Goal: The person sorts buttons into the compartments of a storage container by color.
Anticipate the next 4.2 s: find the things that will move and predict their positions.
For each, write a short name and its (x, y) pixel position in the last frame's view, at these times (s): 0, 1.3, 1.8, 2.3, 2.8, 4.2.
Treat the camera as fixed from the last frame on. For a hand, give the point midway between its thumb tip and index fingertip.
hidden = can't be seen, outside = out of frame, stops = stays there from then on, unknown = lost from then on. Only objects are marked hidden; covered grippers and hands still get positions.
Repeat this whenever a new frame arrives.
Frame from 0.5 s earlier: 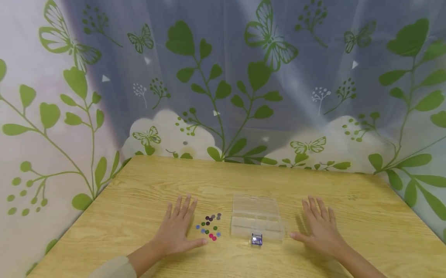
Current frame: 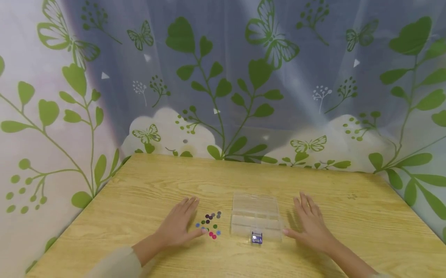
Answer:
right hand: (285, 208) (273, 206) (271, 207) (270, 210) unknown

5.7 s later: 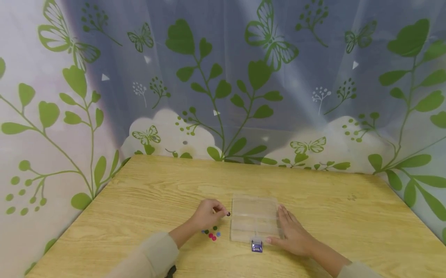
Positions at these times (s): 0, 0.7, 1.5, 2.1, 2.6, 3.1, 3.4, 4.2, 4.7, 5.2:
dark purple button: (229, 214) (240, 216) (243, 222) stops
left hand: (226, 209) (238, 211) (242, 216) (240, 213) (228, 207) (219, 208) (216, 210) (213, 214) stops

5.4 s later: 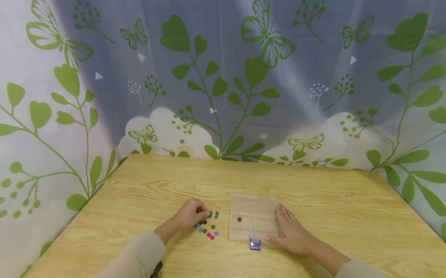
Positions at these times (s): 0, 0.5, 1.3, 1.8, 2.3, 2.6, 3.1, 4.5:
dark purple button: (210, 215) (212, 212) (221, 211) (231, 212) (241, 215) (244, 217) (243, 221) (242, 222)
left hand: (210, 211) (212, 209) (220, 207) (229, 208) (237, 211) (241, 213) (242, 215) (224, 209)

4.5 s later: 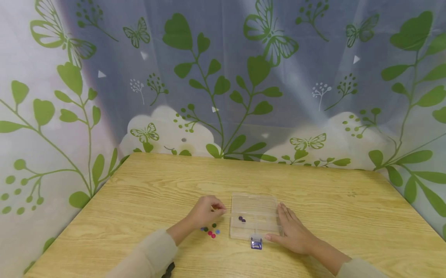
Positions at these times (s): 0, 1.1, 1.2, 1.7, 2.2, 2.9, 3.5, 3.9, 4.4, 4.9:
dark purple button: (206, 221) (206, 221) (207, 221) (207, 221) (207, 221) (207, 220) (209, 218) (211, 215) (218, 213) (225, 212)
left hand: (226, 208) (211, 213) (211, 213) (210, 215) (210, 216) (209, 216) (209, 212) (211, 211) (216, 208) (223, 207)

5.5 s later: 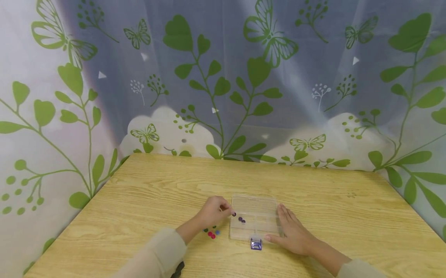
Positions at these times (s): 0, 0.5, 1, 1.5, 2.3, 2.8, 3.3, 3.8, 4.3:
left hand: (232, 209) (237, 211) (238, 215) (237, 211) (226, 205) (220, 204) (216, 207) stops

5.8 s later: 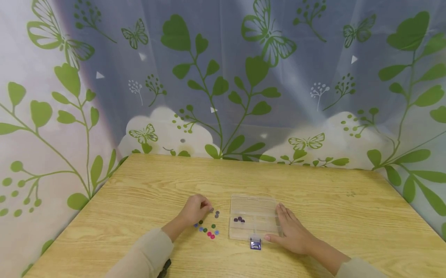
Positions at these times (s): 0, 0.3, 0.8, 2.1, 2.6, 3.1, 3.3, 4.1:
gray button: (211, 211) (212, 209) (216, 210) (228, 217) (232, 221) (237, 225) (239, 228) (238, 231)
left hand: (212, 205) (213, 205) (215, 206) (227, 212) (230, 215) (236, 220) (237, 222) (239, 225)

